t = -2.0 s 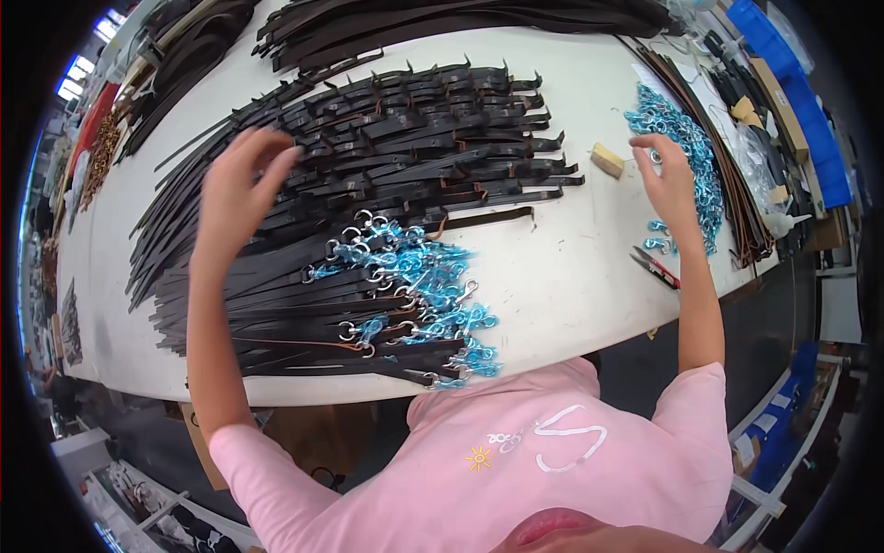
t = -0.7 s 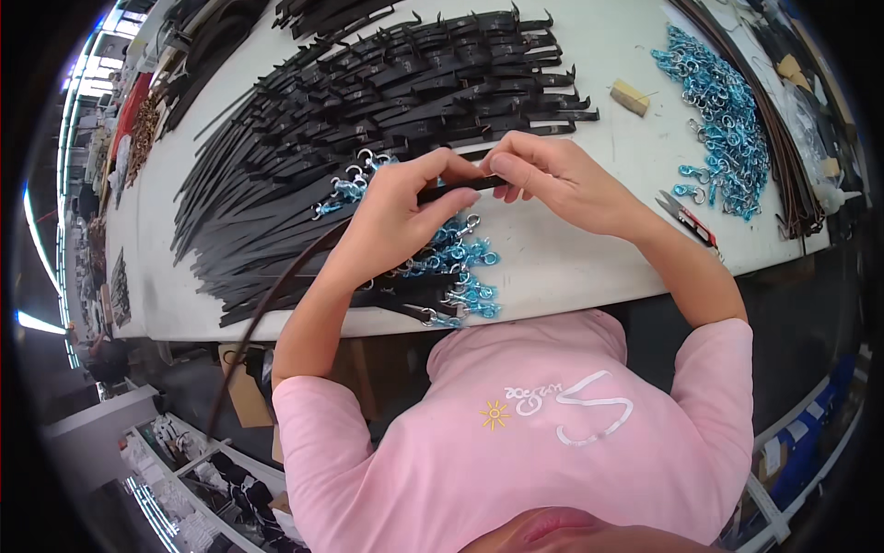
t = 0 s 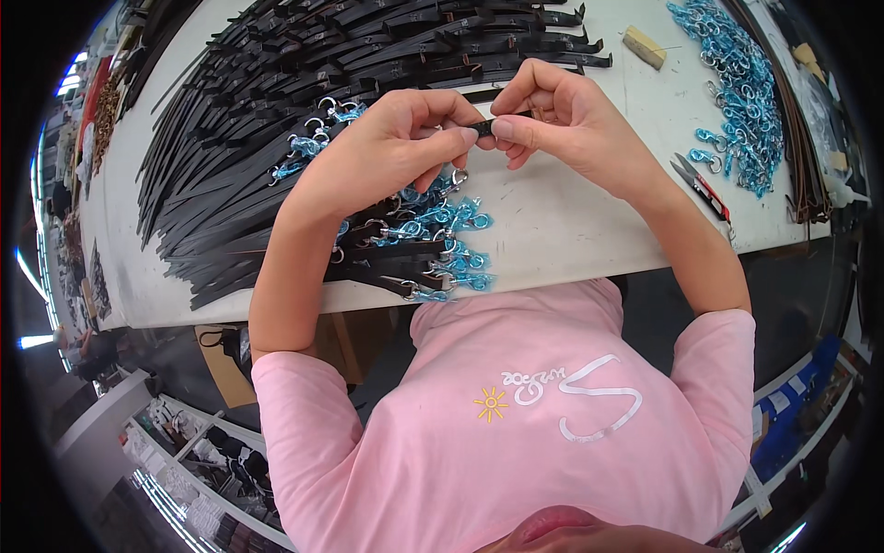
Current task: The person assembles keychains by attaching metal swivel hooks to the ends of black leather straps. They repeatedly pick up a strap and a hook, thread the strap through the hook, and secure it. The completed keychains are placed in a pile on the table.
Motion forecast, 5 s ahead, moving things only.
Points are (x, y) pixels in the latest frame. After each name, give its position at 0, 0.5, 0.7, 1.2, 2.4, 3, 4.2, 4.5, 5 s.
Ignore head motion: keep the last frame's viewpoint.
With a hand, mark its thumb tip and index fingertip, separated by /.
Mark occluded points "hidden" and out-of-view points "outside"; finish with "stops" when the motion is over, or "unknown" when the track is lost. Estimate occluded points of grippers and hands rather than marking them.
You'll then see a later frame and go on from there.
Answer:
left hand: (478, 139)/(486, 140) (476, 133)/(480, 138) (481, 123)/(484, 132) (485, 121)/(488, 130) (486, 128)/(488, 135) stops

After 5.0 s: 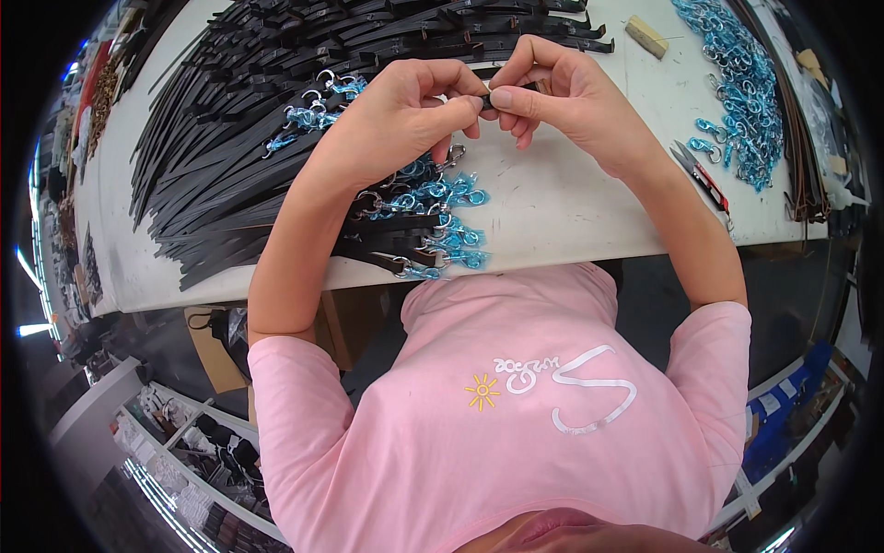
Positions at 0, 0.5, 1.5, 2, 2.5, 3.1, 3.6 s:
black leather strap: (485, 101) (483, 98) (483, 96) (485, 96) (486, 93) (487, 96) (380, 97)
left hand: (482, 105)/(486, 116) (479, 104)/(489, 110) (484, 107)/(486, 107) (487, 106)/(489, 108) (482, 109)/(488, 106) (488, 107)/(484, 108) (400, 98)/(417, 60)
right hand: (497, 97)/(499, 94) (498, 95)/(498, 90) (498, 90)/(497, 88) (500, 83)/(506, 85) (503, 87)/(495, 79) (499, 92)/(492, 89) (727, 131)/(726, 114)

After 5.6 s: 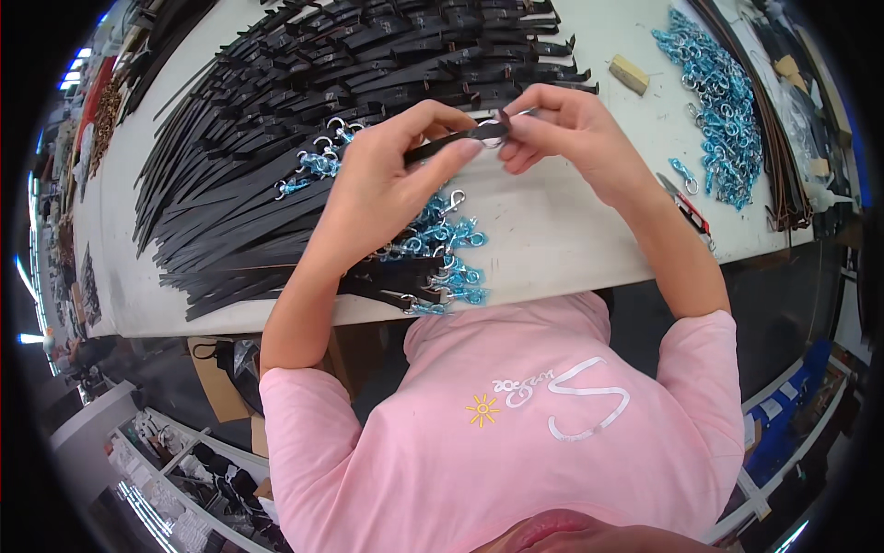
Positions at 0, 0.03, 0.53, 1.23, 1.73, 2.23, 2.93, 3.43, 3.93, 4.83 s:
black leather strap: (439, 144) (433, 130) (452, 139) (440, 158) (452, 167) (445, 161) (442, 161) (441, 163) (442, 166) (445, 170)
metal swivel hook with blue film: (497, 131) (513, 117) (510, 130) (496, 153) (489, 170) (488, 162) (487, 163) (486, 164) (483, 168) (506, 165)
left hand: (458, 145)/(453, 133) (449, 142)/(448, 122) (451, 155)/(465, 122) (484, 177)/(488, 131) (470, 181)/(473, 148) (466, 171)/(460, 149) (465, 171)/(460, 149) (462, 173)/(460, 150) (464, 174)/(460, 153) (466, 179)/(462, 160)
right hand: (515, 123)/(500, 125) (533, 112)/(516, 114) (524, 120)/(514, 122) (507, 148)/(493, 151) (497, 167)/(492, 171) (492, 159)/(490, 165) (486, 157)/(487, 166) (486, 158)/(487, 168) (482, 163)/(487, 170) (504, 162)/(487, 164)

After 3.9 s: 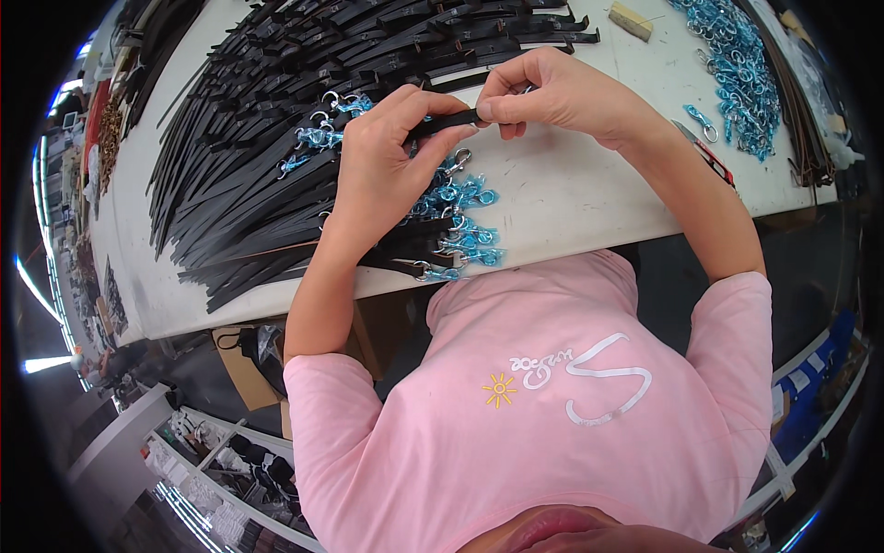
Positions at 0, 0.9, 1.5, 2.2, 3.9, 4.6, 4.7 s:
black leather strap: (439, 124) (443, 128) (451, 129) (453, 131) (492, 106) (476, 112) (476, 111)
metal swivel hook with blue film: (483, 122) (507, 116) (507, 112) (506, 112) (516, 94) stops
left hand: (464, 130)/(457, 109) (466, 134)/(459, 115) (472, 135)/(465, 114) (469, 137)/(465, 115) (487, 105)/(482, 117) (482, 123)/(479, 98) (482, 123)/(479, 99)
right hand: (481, 116)/(488, 124) (503, 112)/(488, 118) (502, 128)/(491, 122) (497, 129)/(493, 127) (505, 110)/(502, 109) (514, 108)/(507, 109) (515, 108)/(507, 109)

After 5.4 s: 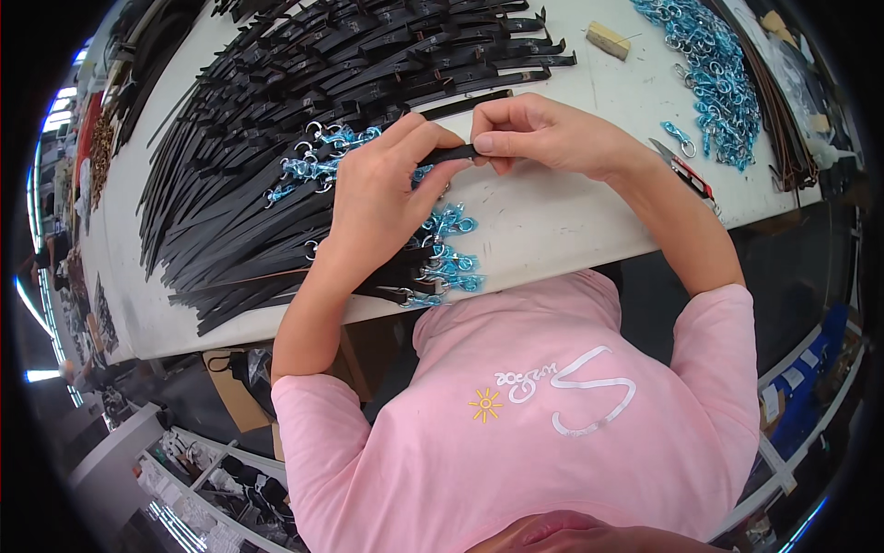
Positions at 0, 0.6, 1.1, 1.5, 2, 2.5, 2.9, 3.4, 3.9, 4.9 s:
black leather strap: (445, 155) (438, 160) (437, 153) (433, 150) (437, 156) (451, 151) (452, 152) (446, 158) (434, 179) (267, 175)
metal swivel hook with blue film: (479, 156) (474, 160) (473, 158) (472, 156) (471, 153) (493, 137) (488, 147) (512, 160) (467, 172) (319, 137)
left hand: (459, 165)/(451, 146) (453, 168)/(439, 154) (449, 161)/(437, 147) (447, 160)/(435, 145) (455, 164)/(441, 150) (462, 161)/(449, 147) (457, 160)/(445, 146) (458, 166)/(453, 150) (441, 191)/(432, 174) (283, 145)/(280, 138)
right hand: (476, 150)/(489, 162) (476, 152)/(484, 157) (482, 145)/(485, 144) (476, 145)/(480, 145) (474, 145)/(483, 149) (489, 139)/(483, 152) (487, 141)/(483, 151) (487, 144)/(492, 157) (466, 174)/(474, 179) (518, 90)/(505, 67)

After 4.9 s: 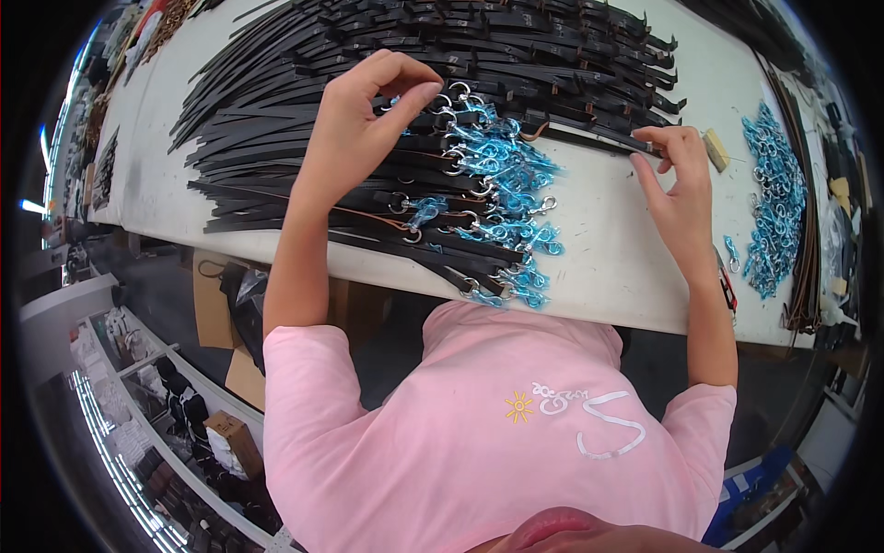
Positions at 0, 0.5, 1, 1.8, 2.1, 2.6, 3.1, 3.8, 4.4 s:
black leather strap: (594, 130) (666, 112) (604, 90) (404, 71) (428, 75) (568, 145) (553, 133) (552, 144) (556, 151)
metal swivel hook with blue film: hidden hidden hidden (762, 152) (733, 150) (611, 153) (598, 166) (591, 167) (581, 176)
left hand: (429, 87)/(426, 78) (541, 23)/(544, 34) unknown
right hand: (643, 157)/(644, 133) (752, 117)/(752, 102) unknown

